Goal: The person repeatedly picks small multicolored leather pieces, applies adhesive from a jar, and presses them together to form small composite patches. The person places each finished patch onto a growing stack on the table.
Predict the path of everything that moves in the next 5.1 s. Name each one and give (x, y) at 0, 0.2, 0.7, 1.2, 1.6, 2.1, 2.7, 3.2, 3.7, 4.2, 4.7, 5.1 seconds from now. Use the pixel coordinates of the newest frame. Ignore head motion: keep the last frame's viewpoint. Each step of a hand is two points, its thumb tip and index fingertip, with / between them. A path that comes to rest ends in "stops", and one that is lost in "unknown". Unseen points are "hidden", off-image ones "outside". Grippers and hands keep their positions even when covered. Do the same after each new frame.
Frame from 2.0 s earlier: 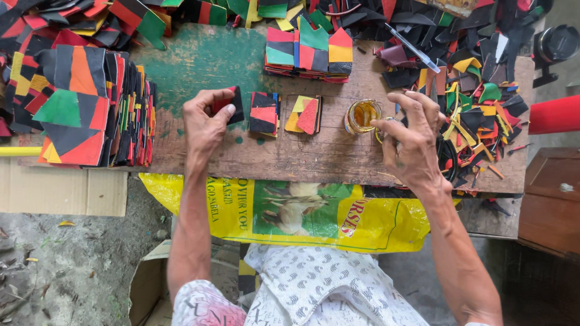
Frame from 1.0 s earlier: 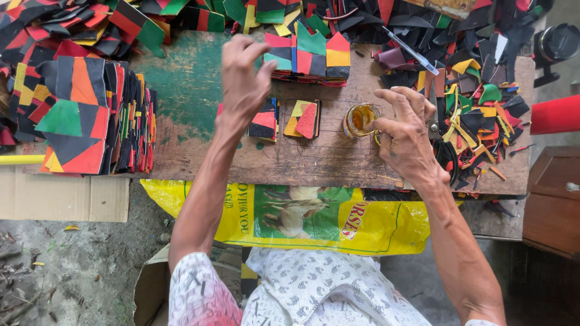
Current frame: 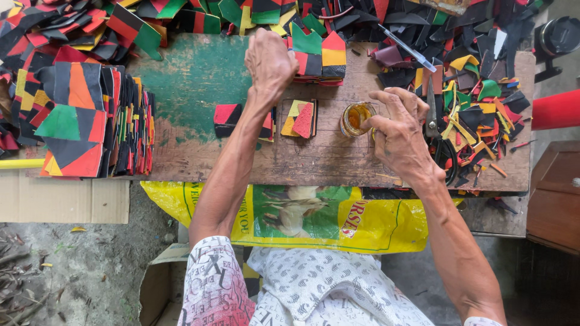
thin blue and red leather strip: (285, 49) (285, 48) (308, 133) (330, 150) (330, 151) (330, 149) (327, 144) (324, 138) (321, 136) (319, 134) (314, 132) (310, 146)
left hand: (287, 53)/(277, 54) (281, 43)/(278, 47) (309, 123)/(307, 113) (325, 158)/(325, 139) (326, 159)/(325, 138) (328, 161)/(327, 136) (324, 156)/(322, 132) (319, 152)/(316, 127) (318, 150)/(312, 125) (318, 148)/(312, 123) (308, 147)/(305, 134) (303, 151)/(301, 132)
right hand: (379, 132)/(367, 130) (380, 132)/(369, 130) (365, 144)/(358, 133) (333, 161)/(338, 132) (335, 165)/(337, 137) (335, 170)/(335, 141) (331, 172)/(329, 152) (329, 182)/(329, 149) (327, 176)/(328, 150) (327, 176)/(328, 156) (388, 141)/(368, 121) (388, 131)/(366, 122)

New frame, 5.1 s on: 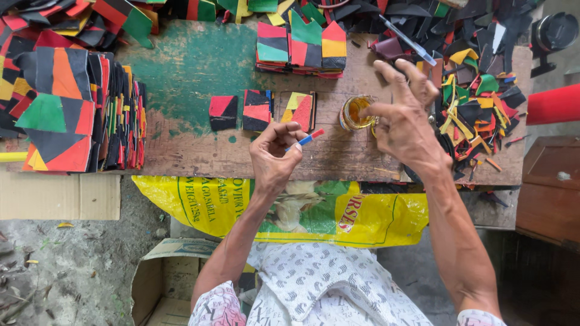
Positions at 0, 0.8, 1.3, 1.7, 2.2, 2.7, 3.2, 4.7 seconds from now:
thin blue and red leather strip: (306, 140) (315, 146) (315, 145) (330, 143) (331, 143) (330, 143) (327, 138) (330, 136)
left hand: (299, 145)/(296, 127) (313, 145)/(301, 115) (308, 152)/(310, 134) (324, 159)/(325, 131) (326, 158)/(327, 129) (325, 157)/(326, 128) stops
right hand: (383, 127)/(361, 118) (382, 122)/(367, 118) (385, 122)/(368, 121) (336, 154)/(342, 126) (334, 154)/(335, 129) (331, 157)/(334, 135) (339, 167)/(335, 161) (353, 146)/(340, 122)

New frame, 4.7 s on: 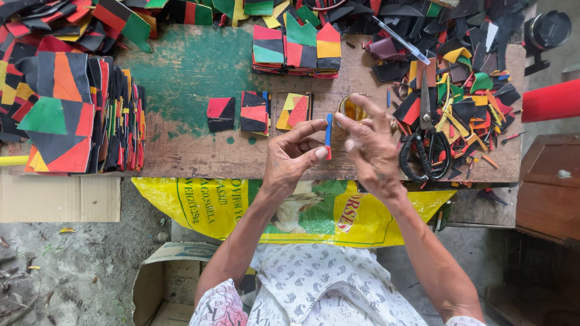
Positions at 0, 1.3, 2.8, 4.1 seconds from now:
thin blue and red leather strip: (329, 136) (317, 129) (229, 111) hidden
left hand: (325, 154)/(323, 124) (316, 145)/(310, 116) (224, 120)/(227, 97) (297, 55)/(284, 10)
right hand: (352, 146)/(339, 122) (348, 159)/(326, 160) (376, 144)/(359, 126) (378, 130)/(366, 126)

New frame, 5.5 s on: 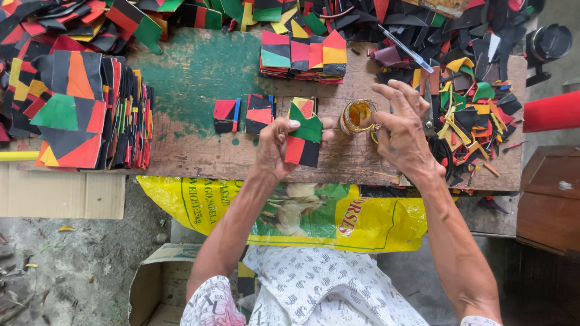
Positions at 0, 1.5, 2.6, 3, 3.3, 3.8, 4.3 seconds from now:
notched leather patch, green/yellow with red and black: (304, 137) (319, 137) (311, 129) (306, 125) (305, 127) (307, 141) (313, 142)
left hand: (294, 126)/(315, 118) (327, 148)/(320, 119) (320, 139)/(309, 112) (313, 135)/(298, 108) (311, 134)/(300, 110) (309, 141)/(298, 115) (318, 144)/(317, 130)
right hand: (384, 128)/(367, 126) (340, 166)/(336, 144) (350, 168)/(335, 157) (342, 170)/(327, 160) (382, 131)/(365, 126) (382, 128)/(369, 126) (388, 124)/(374, 125)

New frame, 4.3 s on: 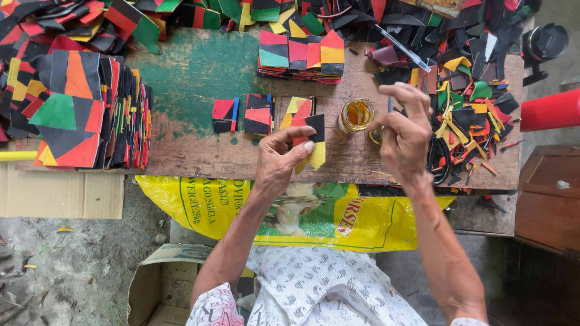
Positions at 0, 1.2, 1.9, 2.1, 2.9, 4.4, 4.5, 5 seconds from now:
notched leather patch, green/yellow with red and black: (310, 141) (324, 142) (312, 133) (322, 141) (300, 129) (222, 108) stops
left hand: (316, 143)/(315, 129) (330, 158)/(331, 129) (320, 146)/(316, 118) (327, 156)/(327, 128) (311, 142)/(308, 124) (227, 116)/(225, 98) (227, 117)/(225, 98) (228, 121)/(225, 102)
right hand: (385, 123)/(371, 125) (344, 151)/(346, 121) (344, 165)/(337, 151) (344, 155)/(343, 116) (327, 172)/(321, 146) (375, 145)/(355, 118) (376, 129)/(353, 112) (384, 130)/(367, 123)

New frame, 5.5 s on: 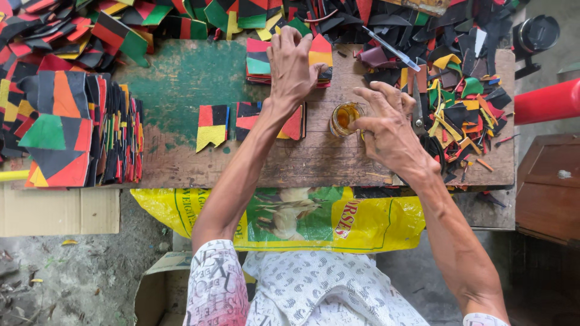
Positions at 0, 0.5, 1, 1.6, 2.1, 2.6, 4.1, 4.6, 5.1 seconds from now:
pointed red, yellow and black leather patch: (321, 56) (323, 54) (304, 113) (287, 142) (313, 142) (312, 141) (311, 137) (303, 130) (307, 135)
left hand: (324, 69)/(309, 41) (322, 67)/(314, 41) (293, 105)/(293, 106) (289, 130)/(302, 127) (317, 153)/(316, 130) (318, 152)/(316, 128) (320, 155)/(314, 122) (314, 147)/(305, 117) (310, 150)/(307, 121)
right hand: (368, 136)/(352, 131) (368, 132)/(355, 129) (368, 132)/(351, 128) (370, 134)/(356, 135) (331, 156)/(335, 126) (329, 161)/(332, 129) (328, 161)/(328, 134) (325, 170)/(324, 152) (327, 175)/(320, 145)

